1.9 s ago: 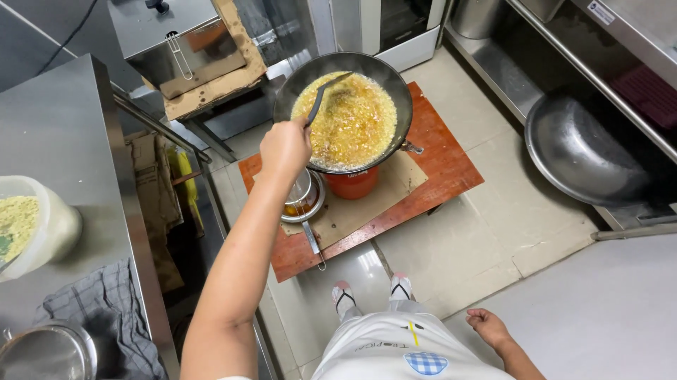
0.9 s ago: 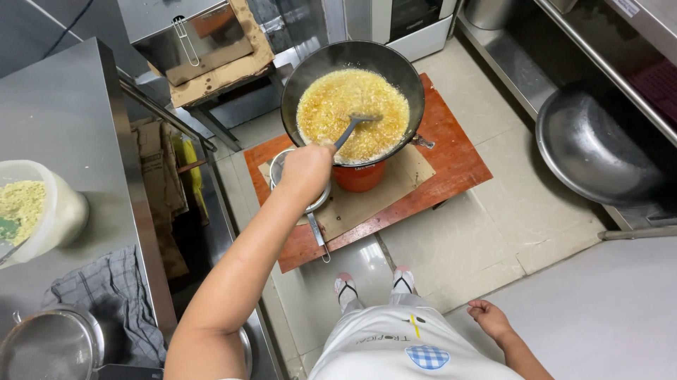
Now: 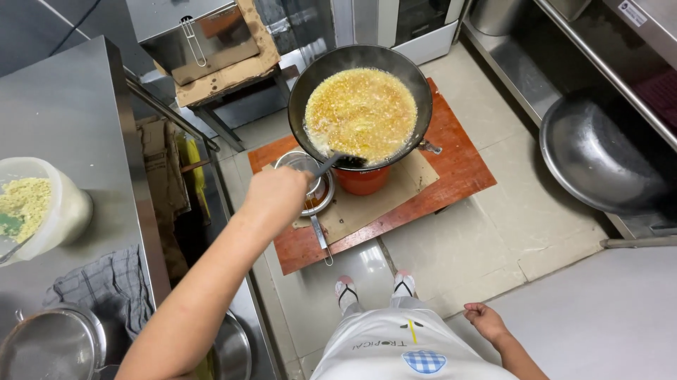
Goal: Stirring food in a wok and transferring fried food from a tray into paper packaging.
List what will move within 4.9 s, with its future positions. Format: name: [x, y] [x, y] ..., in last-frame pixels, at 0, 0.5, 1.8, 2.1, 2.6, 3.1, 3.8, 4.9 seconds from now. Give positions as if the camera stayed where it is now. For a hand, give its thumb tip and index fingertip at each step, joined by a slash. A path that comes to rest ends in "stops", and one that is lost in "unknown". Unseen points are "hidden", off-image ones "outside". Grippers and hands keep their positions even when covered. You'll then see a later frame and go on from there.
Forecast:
dark slotted spatula: [330, 163] [350, 140] [323, 157] [313, 157] [331, 145] [340, 117] [342, 153] [352, 153]
left hand: [283, 191]/[307, 185] [315, 183]/[328, 172] [290, 196]/[305, 185] [268, 193]/[290, 185] [293, 186]/[311, 170] [313, 158]/[324, 145] [298, 196]/[320, 183] [321, 183]/[333, 173]

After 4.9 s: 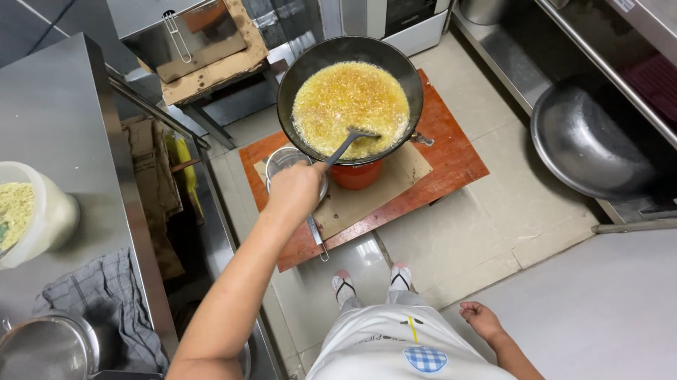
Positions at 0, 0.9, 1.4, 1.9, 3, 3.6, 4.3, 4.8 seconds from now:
dark slotted spatula: [343, 148] [335, 124] [323, 156] [302, 159] [334, 111] [307, 145] [313, 164] [342, 135]
left hand: [313, 180]/[324, 169] [307, 167]/[320, 153] [281, 199]/[301, 187] [253, 194]/[281, 181] [301, 152]/[314, 142] [272, 180]/[288, 174] [268, 190]/[291, 185] [307, 178]/[321, 167]

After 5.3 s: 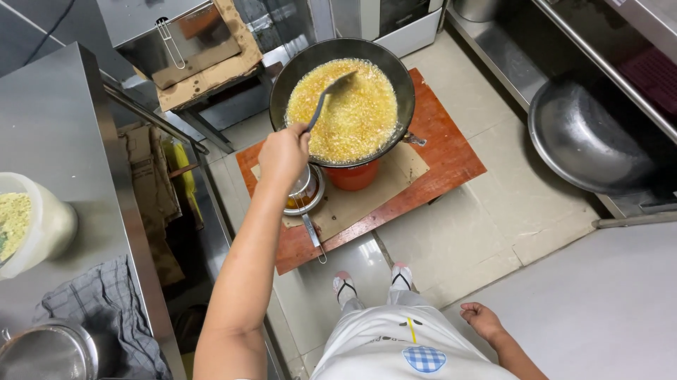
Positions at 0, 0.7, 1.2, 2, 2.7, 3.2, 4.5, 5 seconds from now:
dark slotted spatula: [322, 99] [302, 91] [343, 89] [316, 146] [333, 147] [337, 115] [300, 162] [318, 129]
left hand: [306, 135]/[310, 131] [288, 112]/[291, 111] [324, 112]/[327, 111] [280, 171]/[285, 167] [293, 190]/[308, 177] [312, 155]/[320, 147] [252, 195]/[275, 187] [287, 168]/[294, 168]

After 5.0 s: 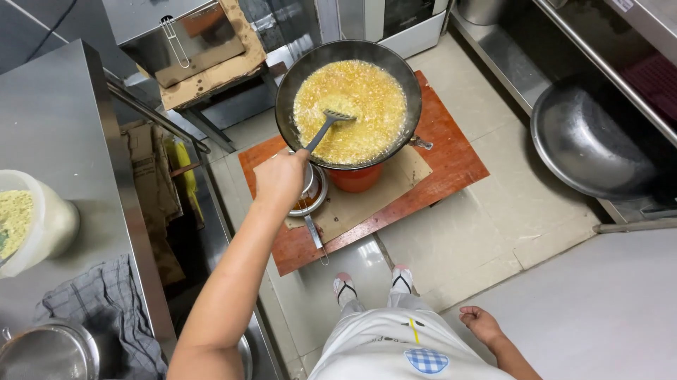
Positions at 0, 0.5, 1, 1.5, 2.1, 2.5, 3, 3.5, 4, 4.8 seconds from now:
dark slotted spatula: [324, 129] [330, 113] [309, 133] [308, 155] [350, 166] [385, 134] [385, 105] [385, 122] [418, 129] [401, 115]
left hand: [292, 168]/[300, 168] [299, 155]/[310, 145] [278, 177]/[292, 169] [281, 187]/[288, 188] [369, 229]/[357, 184] [327, 285]/[320, 257] [363, 315]/[356, 325] [376, 330]/[380, 330] [393, 341]/[390, 357] [385, 353]/[381, 371]
right hand: [460, 314]/[458, 309] [458, 315]/[457, 312] [451, 309]/[450, 305] [369, 247]/[363, 232] [364, 172]/[362, 181] [422, 158]/[413, 144] [417, 117]/[400, 109] [420, 129]/[405, 128] [466, 126]/[445, 128] [444, 126]/[427, 120]

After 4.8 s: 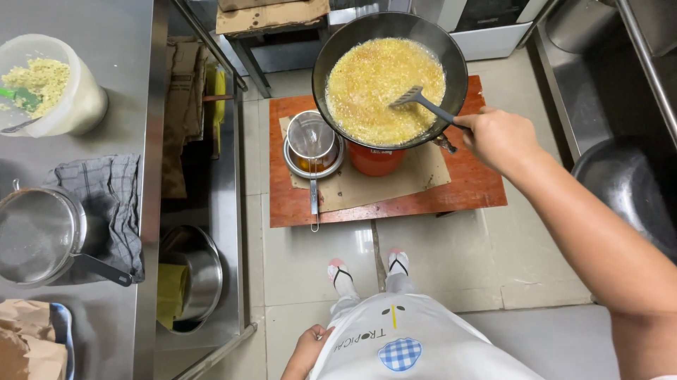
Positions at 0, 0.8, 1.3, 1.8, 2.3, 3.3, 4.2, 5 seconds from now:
dark slotted spatula: [431, 107] [396, 101] [425, 126] [451, 135] [414, 111] [394, 114] [446, 139] [399, 94]
right hand: [469, 132]/[455, 121] [426, 126]/[414, 116] [455, 146]/[447, 141] [496, 155]/[483, 146] [441, 136]/[436, 126] [428, 135]/[410, 127] [489, 159]/[474, 149] [442, 124]/[416, 107]

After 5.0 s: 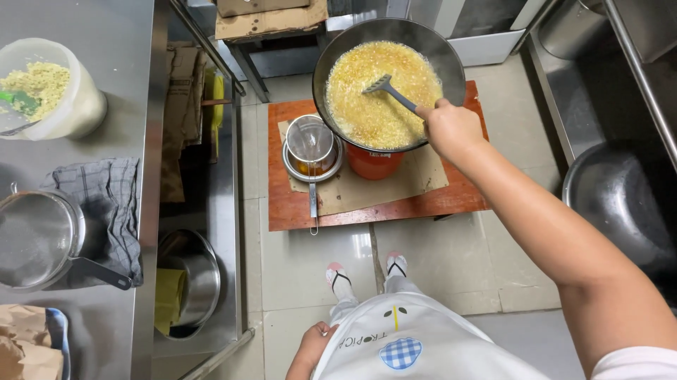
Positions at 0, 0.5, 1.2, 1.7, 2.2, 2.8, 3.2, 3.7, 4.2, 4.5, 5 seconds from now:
dark slotted spatula: [399, 97] [431, 102] [460, 136] [426, 115] [402, 91] [408, 119] [435, 131] [441, 142] [390, 123] [387, 101] [404, 92]
right hand: [441, 126]/[416, 110] [467, 127]/[445, 123] [513, 154]/[494, 146] [459, 139]/[448, 129] [440, 124]/[418, 105] [436, 139]/[426, 134] [479, 149]/[466, 145] [491, 161]/[475, 151] [421, 146]/[410, 136] [416, 124]/[405, 115] [438, 120]/[421, 114]

